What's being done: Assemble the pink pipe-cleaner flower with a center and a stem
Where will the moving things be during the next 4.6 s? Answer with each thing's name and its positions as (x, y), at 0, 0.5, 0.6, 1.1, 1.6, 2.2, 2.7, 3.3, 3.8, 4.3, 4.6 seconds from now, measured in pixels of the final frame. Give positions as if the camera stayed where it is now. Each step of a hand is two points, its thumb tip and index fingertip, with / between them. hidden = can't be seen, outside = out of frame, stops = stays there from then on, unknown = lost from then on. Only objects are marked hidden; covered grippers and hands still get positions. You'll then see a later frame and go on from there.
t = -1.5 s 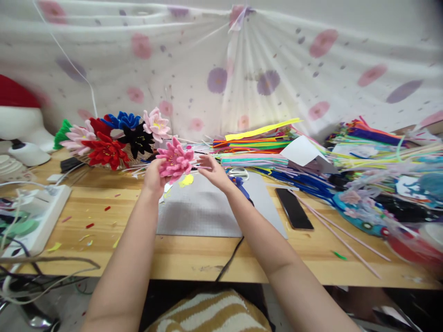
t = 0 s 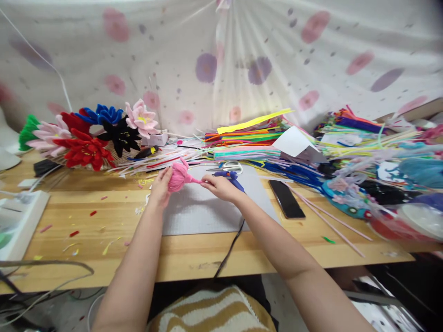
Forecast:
pink pipe-cleaner flower with stem: (180, 175) (190, 174) (192, 173) (184, 171) (163, 169) (166, 171) (155, 151) (125, 163) (124, 197) (159, 207) (167, 209)
right hand: (201, 185)/(201, 186) (212, 185)/(210, 186) (212, 186)/(210, 186) (207, 180)/(206, 180) (197, 189)/(199, 184) (195, 184)/(200, 187) (179, 178)/(179, 182) (178, 174)/(181, 178) (178, 172)/(183, 175) (198, 162)/(197, 162) (198, 161)/(197, 162)

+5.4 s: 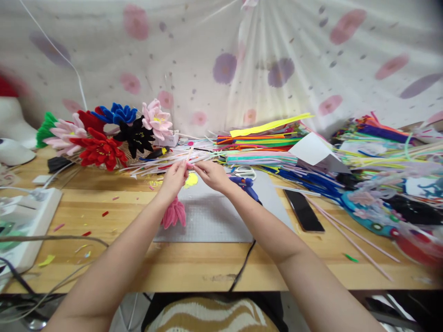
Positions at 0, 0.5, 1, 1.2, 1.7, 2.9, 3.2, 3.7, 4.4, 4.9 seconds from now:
pink pipe-cleaner flower with stem: (174, 213) (168, 216) (169, 218) (170, 219) (169, 219) (180, 220) (180, 220) (137, 188) (144, 179) (148, 169)
short pink pipe cleaner: hidden hidden hidden hidden hidden (214, 200) (215, 200) (204, 185) (201, 195) (201, 195)
left hand: (188, 161)/(191, 168) (192, 168)/(192, 174) (192, 168)/(194, 176) (189, 164)/(194, 176) (195, 170)/(199, 176) (193, 170)/(195, 169) (197, 169)/(197, 168) (194, 169)/(192, 171) (195, 180)/(196, 182) (197, 179)/(199, 174)
right hand: (193, 168)/(194, 172) (196, 167)/(195, 170) (196, 168)/(197, 170) (197, 170)/(197, 170) (204, 163)/(205, 165) (194, 176)/(194, 180) (196, 178)/(194, 180) (207, 187)/(207, 187) (201, 183)/(202, 185) (198, 181)/(197, 185)

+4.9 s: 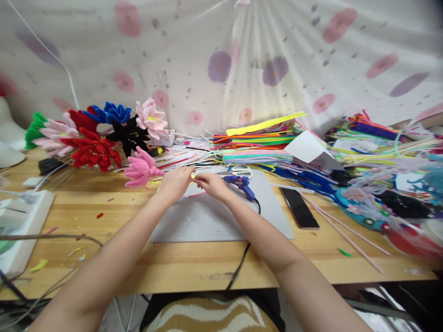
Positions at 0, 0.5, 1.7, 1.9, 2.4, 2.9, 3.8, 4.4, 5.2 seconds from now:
pink pipe-cleaner flower with stem: (143, 169) (151, 172) (173, 171) (177, 170) (180, 172) (182, 169) (187, 158) (188, 164) (193, 171)
short pink pipe cleaner: (197, 195) (197, 195) (197, 178) (188, 174) (191, 174) (196, 174) hidden hidden hidden
left hand: (193, 178)/(195, 173) (166, 168)/(169, 170) (176, 175)/(180, 178) (180, 176)/(184, 178) (183, 176)/(189, 179) (183, 175)/(183, 175) (193, 175)/(189, 172) (192, 172)/(191, 175) (192, 176)/(193, 180)
right hand: (194, 181)/(193, 185) (199, 187)/(198, 191) (200, 181)/(198, 181) (193, 175)/(193, 175) (191, 174)/(191, 174) (195, 176)/(195, 175) (183, 176)/(180, 161) (196, 167)/(192, 169) (201, 175)/(204, 179)

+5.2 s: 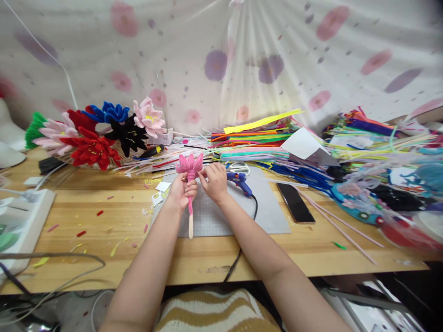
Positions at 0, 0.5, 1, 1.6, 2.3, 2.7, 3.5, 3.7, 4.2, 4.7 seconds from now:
pink pipe-cleaner flower with stem: (190, 169) (190, 168) (192, 165) (184, 164) (179, 163) (178, 166) (175, 167) (176, 167) (181, 167) (180, 168)
short pink pipe cleaner: hidden hidden hidden (194, 170) (204, 158) (202, 187) (198, 183) stops
blue hot glue gun: (239, 181) (239, 181) (239, 181) (239, 181) (239, 181) (239, 181) (235, 178) (235, 173) (208, 173) (205, 173)
left hand: (189, 174)/(191, 177) (188, 173)/(191, 177) (188, 170)/(190, 177) (187, 172)/(187, 175) (182, 168)/(181, 173) (183, 171)/(181, 176) (177, 174)/(180, 178) (181, 173)/(179, 178) (185, 174)/(182, 181) (185, 173)/(182, 181)
right hand: (199, 172)/(201, 176) (200, 174)/(201, 177) (199, 173)/(200, 176) (196, 171)/(197, 173) (218, 164)/(217, 168) (214, 188)/(214, 190) (231, 184)/(235, 180) (229, 179)/(233, 180) (201, 179)/(202, 178) (198, 180)/(198, 177)

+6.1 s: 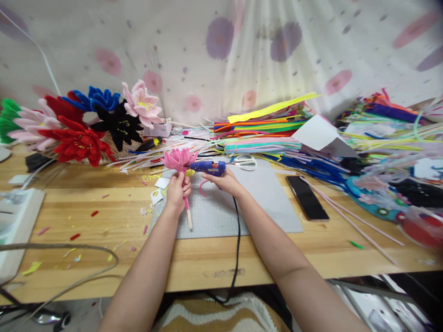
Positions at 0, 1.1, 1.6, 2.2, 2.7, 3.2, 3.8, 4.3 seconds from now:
pink pipe-cleaner flower with stem: (180, 162) (180, 162) (179, 163) (174, 161) (165, 161) (172, 161) (178, 163) (181, 164)
short pink pipe cleaner: (203, 184) (203, 184) (203, 184) (203, 184) (203, 184) (205, 188) (206, 192) (190, 197)
blue hot glue gun: (210, 168) (210, 167) (210, 168) (226, 166) (242, 171) (243, 176) stops
left hand: (186, 168)/(183, 178) (187, 169)/(183, 177) (185, 169)/(182, 177) (177, 170)/(178, 174) (170, 170)/(172, 171) (178, 170)/(177, 175) (183, 171)/(182, 177) (187, 171)/(186, 178)
right hand: (202, 175)/(202, 170) (202, 175)/(202, 169) (202, 175)/(203, 170) (219, 172)/(222, 172) (236, 178)/(239, 175) (226, 188)/(225, 187) (207, 176)/(207, 177) (192, 168)/(197, 170)

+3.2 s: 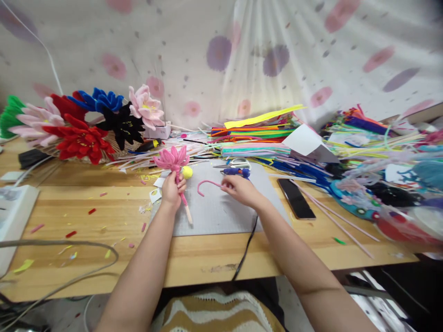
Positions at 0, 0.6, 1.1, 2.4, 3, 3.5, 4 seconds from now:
pink pipe-cleaner flower with stem: (173, 161) (178, 163) (182, 164) stops
short pink pipe cleaner: (208, 182) (208, 187) (194, 189) (192, 193) stops
left hand: (178, 169)/(178, 175) (183, 171)/(182, 176) (187, 171)/(185, 177) (180, 168)/(187, 178) stops
right hand: (223, 188)/(222, 188) (205, 176)/(205, 178) (192, 168)/(197, 170) (190, 171)/(193, 173) stops

